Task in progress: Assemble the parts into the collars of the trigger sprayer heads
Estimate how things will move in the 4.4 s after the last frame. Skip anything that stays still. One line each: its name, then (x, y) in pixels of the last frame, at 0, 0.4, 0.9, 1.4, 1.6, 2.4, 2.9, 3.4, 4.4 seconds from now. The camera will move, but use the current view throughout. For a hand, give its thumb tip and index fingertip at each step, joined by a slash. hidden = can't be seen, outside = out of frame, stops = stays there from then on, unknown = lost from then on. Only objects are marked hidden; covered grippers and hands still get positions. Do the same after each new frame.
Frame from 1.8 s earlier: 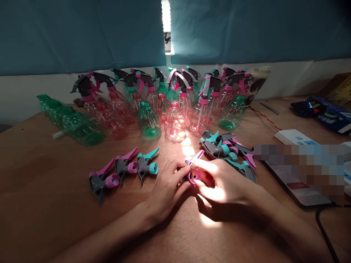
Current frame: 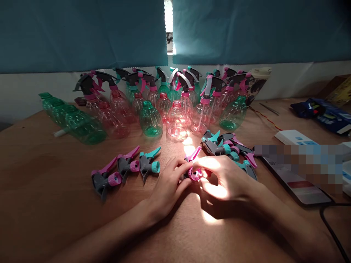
small white gasket disc: (196, 174) (201, 179) (207, 187) (215, 196) (208, 189) (194, 161) (190, 168) (190, 170) (192, 171)
left hand: (189, 178)/(198, 170) (195, 183)/(201, 179) (190, 176)/(195, 172) (188, 176)/(195, 167) (189, 176)/(195, 168) (188, 173)/(193, 166) stops
right hand: (203, 180)/(199, 180) (201, 180)/(201, 187) (197, 175)/(199, 179) (221, 201)/(219, 202) (215, 207)/(216, 195) (195, 163)/(193, 166) (190, 165)/(191, 170) (200, 162)/(197, 155) (200, 175)/(187, 155)

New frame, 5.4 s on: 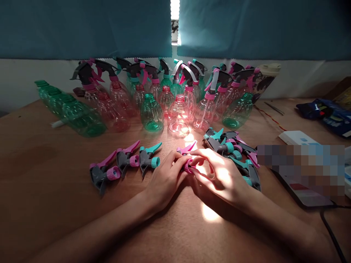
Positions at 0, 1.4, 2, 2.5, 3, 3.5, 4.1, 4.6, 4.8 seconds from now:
pink and grey trigger sprayer head: (186, 161) (117, 166) (116, 162) stops
teal and grey trigger sprayer head: (218, 145) (218, 145) (218, 145) (203, 155) (184, 167) (185, 169) (187, 171) (185, 169) (182, 167)
small white gasket disc: (191, 166) (123, 164) (119, 165) stops
left hand: (186, 170)/(193, 160) (120, 171)/(126, 157) (210, 155)/(211, 154) unknown
right hand: (195, 172)/(187, 157) (188, 186)/(188, 173) (240, 199)/(236, 197) (234, 168)/(237, 137) (208, 151)/(208, 138) (210, 166)/(207, 151) (201, 159)/(203, 135) (196, 169)/(191, 166) (193, 178)/(191, 172)

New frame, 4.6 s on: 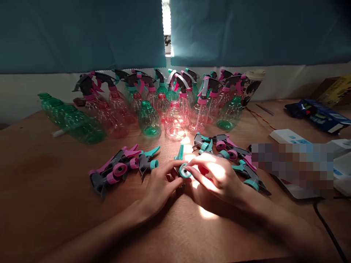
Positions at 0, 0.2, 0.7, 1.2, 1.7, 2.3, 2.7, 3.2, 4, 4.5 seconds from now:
teal and grey trigger sprayer head: (182, 169) (179, 168) (179, 169) (182, 171) (183, 172) (187, 174) (186, 175) (186, 172) (175, 162) (176, 162)
small white gasket disc: (185, 171) (183, 170) (184, 170) (186, 173) (187, 174) (192, 176) (193, 176) (191, 174) (191, 170) (190, 169)
left hand: (187, 178)/(188, 167) (184, 177)/(186, 167) (181, 178)/(184, 167) (182, 181)/(190, 168) (184, 182)/(192, 168) (186, 185)/(196, 174) (189, 186)/(198, 175) (187, 182)/(194, 171) (180, 168)/(178, 159) (182, 168)/(179, 160)
right hand: (191, 169)/(187, 166) (189, 177)/(187, 171) (185, 186)/(182, 168) (182, 186)/(197, 196) (183, 188)/(192, 193) (191, 182)/(191, 186) (195, 178)/(196, 184) (199, 173)/(194, 179) (191, 175)/(196, 176) (192, 171)/(193, 172)

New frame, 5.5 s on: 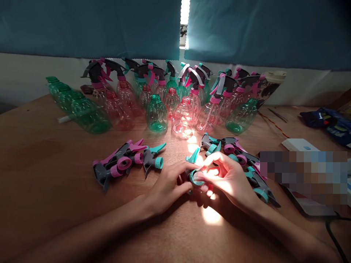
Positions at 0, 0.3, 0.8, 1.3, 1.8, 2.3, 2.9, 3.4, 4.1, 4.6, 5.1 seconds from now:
teal and grey trigger sprayer head: (192, 173) (192, 173) (190, 172) (190, 172) (193, 172) (191, 173) (192, 172) (168, 149) (149, 139) stops
teal and grey trigger sprayer head: (220, 157) (220, 157) (220, 157) (220, 157) (220, 157) (220, 157) (220, 157) (220, 157) (220, 157) (215, 160) (210, 163)
small white gasket disc: (198, 177) (197, 177) (197, 175) (197, 176) (200, 176) (198, 177) (196, 176) (177, 156) hidden hidden hidden
left hand: (192, 183)/(201, 172) (191, 183)/(202, 171) (190, 182)/(200, 167) (191, 180)/(201, 167) (193, 182)/(205, 172) (193, 183)/(203, 169) (193, 183)/(202, 170) (174, 162)/(178, 150) (148, 168)/(147, 151) (188, 156)/(186, 148) unknown
right hand: (199, 179)/(205, 169) (203, 168)/(211, 162) (206, 181)/(203, 164) (207, 180)/(200, 164) (203, 181)/(204, 177) (206, 180)/(205, 173) (203, 180)/(200, 175) (206, 174)/(212, 170) (192, 186)/(197, 180) (209, 184)/(210, 182) (250, 193)/(252, 166)

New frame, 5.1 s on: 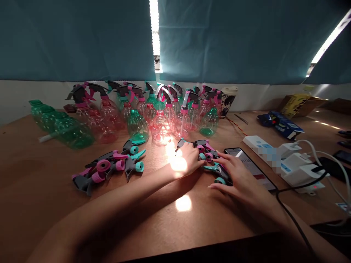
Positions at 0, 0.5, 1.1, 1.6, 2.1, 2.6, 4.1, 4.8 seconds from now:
teal and grey trigger sprayer head: (183, 165) (180, 167) (162, 176) (164, 175) (163, 170) (162, 171) (163, 174) (163, 175)
teal and grey trigger sprayer head: (220, 174) (212, 174) (199, 169) (191, 157) (191, 153) (187, 155) stops
right hand: (212, 183)/(213, 161) (200, 187)/(204, 159) (191, 176)/(191, 167) (181, 158)/(182, 147) (182, 152)/(185, 156) (170, 174)/(170, 172) (169, 182)/(168, 176) (169, 186)/(168, 177)

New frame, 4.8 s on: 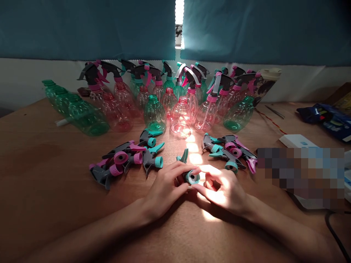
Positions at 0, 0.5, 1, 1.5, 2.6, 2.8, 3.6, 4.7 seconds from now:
teal and grey trigger sprayer head: (188, 175) (191, 177) (192, 178) (186, 170) (189, 173) (189, 174) (194, 179) (192, 178)
small white gasket disc: (193, 177) (196, 180) (199, 181) (203, 177) (202, 170) (198, 178) (198, 183) (197, 182)
left hand: (186, 184)/(200, 171) (193, 187)/(202, 176) (197, 189)/(204, 179) (193, 182)/(197, 174) (195, 183)/(199, 173) (194, 183)/(200, 173) (200, 191)/(205, 181) (197, 191)/(206, 177)
right hand: (194, 187)/(193, 176) (196, 188)/(209, 195) (203, 182)/(200, 192) (209, 173)/(207, 182) (206, 171)/(204, 173) (202, 179)/(198, 181) (206, 173)/(195, 168) (205, 188)/(211, 185)

